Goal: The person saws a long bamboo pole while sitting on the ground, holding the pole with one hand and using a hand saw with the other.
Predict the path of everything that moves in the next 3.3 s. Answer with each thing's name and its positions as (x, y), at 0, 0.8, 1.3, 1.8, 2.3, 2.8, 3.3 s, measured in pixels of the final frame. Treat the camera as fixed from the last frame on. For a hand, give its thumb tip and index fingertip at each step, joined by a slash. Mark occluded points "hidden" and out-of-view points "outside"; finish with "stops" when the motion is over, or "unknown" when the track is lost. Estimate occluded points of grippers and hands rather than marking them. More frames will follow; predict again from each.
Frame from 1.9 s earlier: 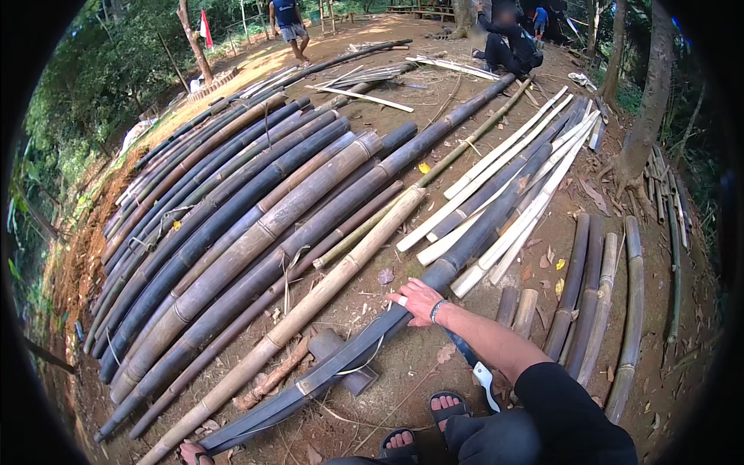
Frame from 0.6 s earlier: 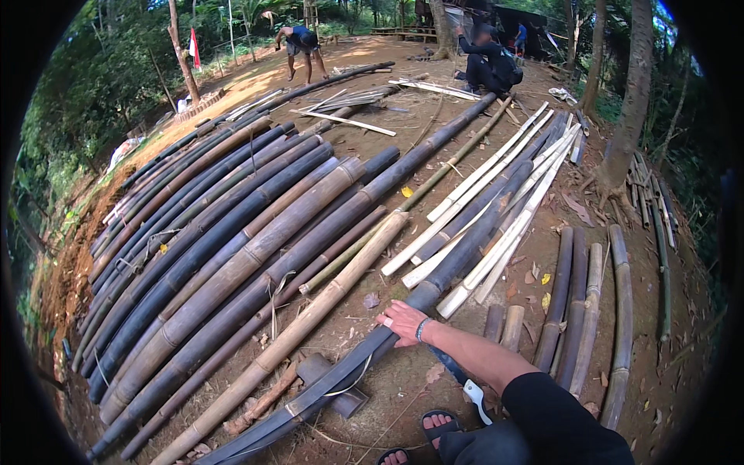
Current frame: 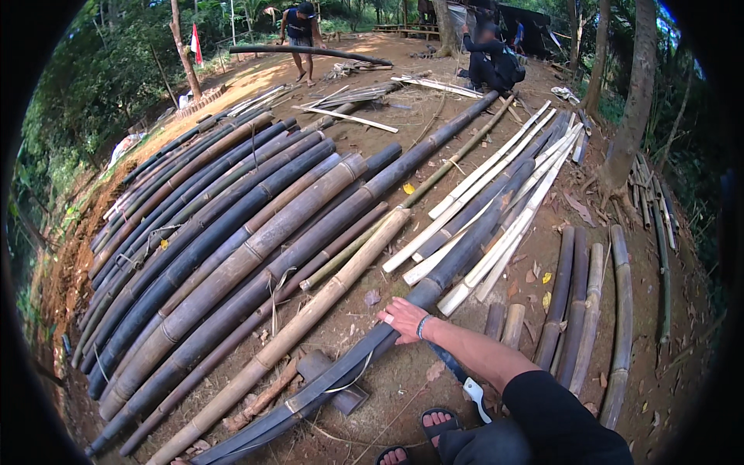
hand saw with white handle: (467, 382) (467, 382) (467, 382) (455, 376) (451, 376) (464, 370) (495, 379)
split bamboo slat, dark outside and pale inside: (302, 401) (289, 408) (296, 401) (310, 393) (303, 398) (307, 396) (309, 392)
left hand: (182, 457)/(182, 463) (378, 361)/(348, 323) (374, 359)/(353, 343) (378, 358)/(355, 341) stops
right hand: (398, 341)/(380, 315) (389, 342)/(369, 316) (396, 337)/(374, 303) (474, 411)/(485, 389) (465, 414)/(479, 398) (483, 405)/(492, 390) (521, 416)/(530, 401)

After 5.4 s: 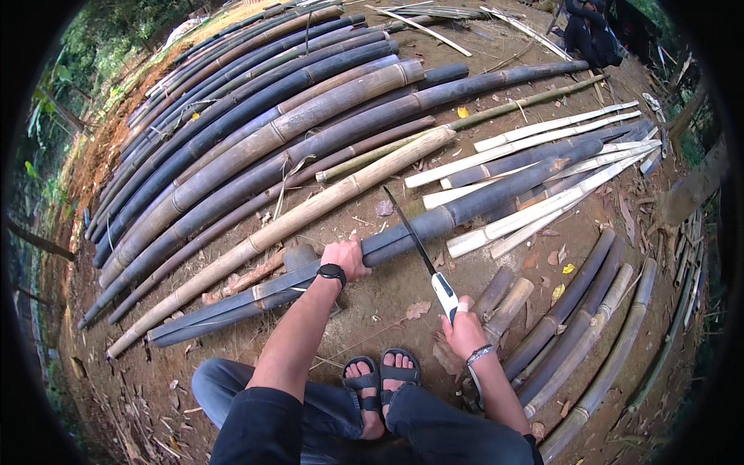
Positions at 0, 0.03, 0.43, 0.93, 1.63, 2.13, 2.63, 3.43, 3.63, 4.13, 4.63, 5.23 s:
hand saw with white handle: (431, 270) (435, 277) (428, 258) (430, 275) (427, 258) (430, 273) (430, 271) (426, 267) (429, 277) (425, 256) (432, 272) (434, 276)

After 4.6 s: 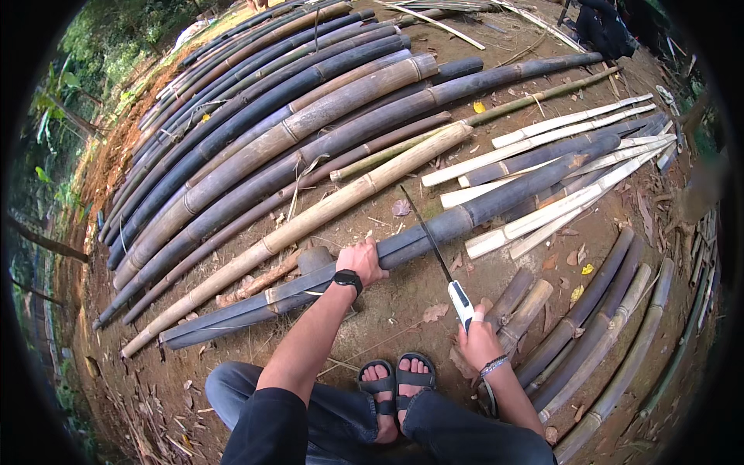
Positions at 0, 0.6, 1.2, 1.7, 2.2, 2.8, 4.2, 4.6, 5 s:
hand saw with white handle: (448, 276) (450, 280) (445, 279) (440, 256) (444, 283) (440, 283) (440, 264) (438, 257) (437, 273)

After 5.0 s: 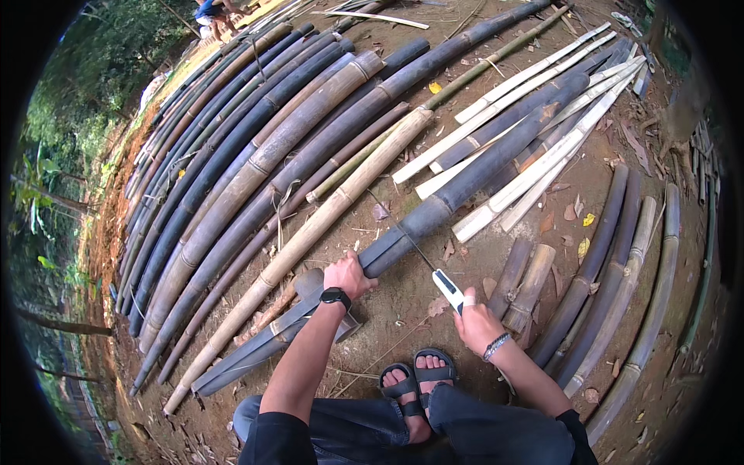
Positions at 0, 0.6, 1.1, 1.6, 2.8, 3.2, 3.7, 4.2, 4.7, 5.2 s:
hand saw with white handle: (430, 266) (428, 258) (437, 266) (429, 267) (423, 251) (434, 272) (427, 247) (442, 272) (425, 248) (436, 269)
right hand: (461, 316)/(473, 298) (459, 314)/(472, 295) (463, 310)/(474, 289) (460, 316)/(471, 298) (457, 301)/(468, 283) (463, 319)/(475, 300) (457, 301)/(469, 280) (465, 311)/(478, 285) (461, 299)/(471, 279) (460, 310)/(468, 295)

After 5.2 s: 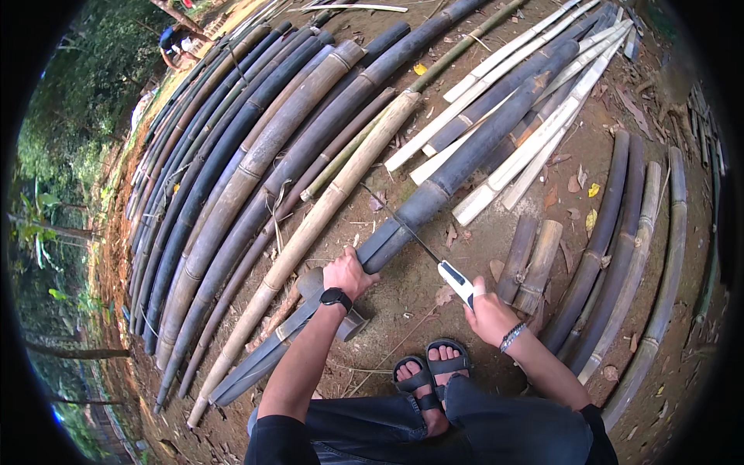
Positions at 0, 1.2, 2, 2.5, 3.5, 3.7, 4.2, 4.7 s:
hand saw with white handle: (434, 258) (431, 259) (427, 250) (432, 259) (441, 269) (425, 245) (415, 251) (423, 246)
long dark grey bamboo pole: (427, 199) (429, 213) (468, 241) stops
split bamboo slat, dark outside and pale inside: (298, 320) (298, 321) hidden (642, 59) (485, 327) (536, 301) (581, 234) (580, 225)
left hand: (374, 277)/(348, 260) (358, 270)/(340, 262) unknown
right hand: (463, 297)/(469, 281) (462, 305)/(472, 287) (455, 283)/(459, 269) (452, 290)/(456, 271) (443, 283)/(448, 262) (438, 273)/(443, 254) (430, 277)/(425, 266) (439, 273)/(436, 267)

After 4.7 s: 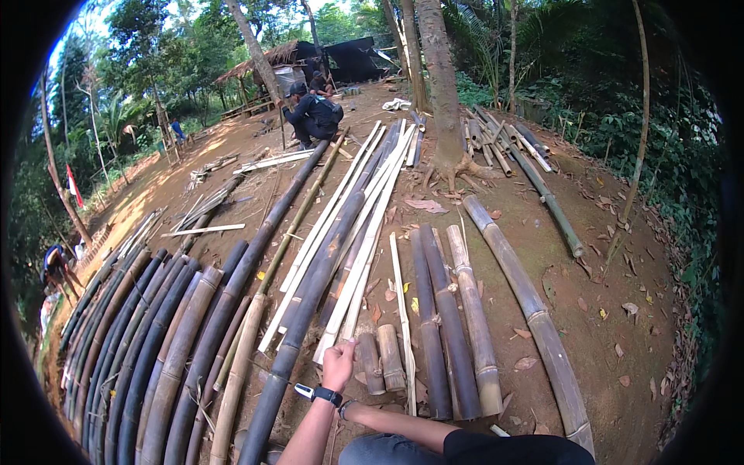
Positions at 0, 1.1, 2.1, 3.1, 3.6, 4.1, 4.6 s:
hand saw with white handle: (299, 388) (303, 384) (316, 387) (311, 389) (315, 392) (317, 389) (329, 382)
long dark grey bamboo pole: (284, 359) (280, 361) (268, 357) (279, 358) stops
left hand: (355, 348)/(358, 353) (268, 452)/(241, 430) (263, 408)/(255, 402) (282, 422)/(258, 413) (284, 420)/(259, 410) stops
right hand: (319, 400)/(317, 399) (341, 400)/(340, 387) (347, 403)/(349, 389) (339, 406)/(346, 394) (341, 408)/(346, 396) (341, 407)/(347, 395) (356, 401)/(355, 390)

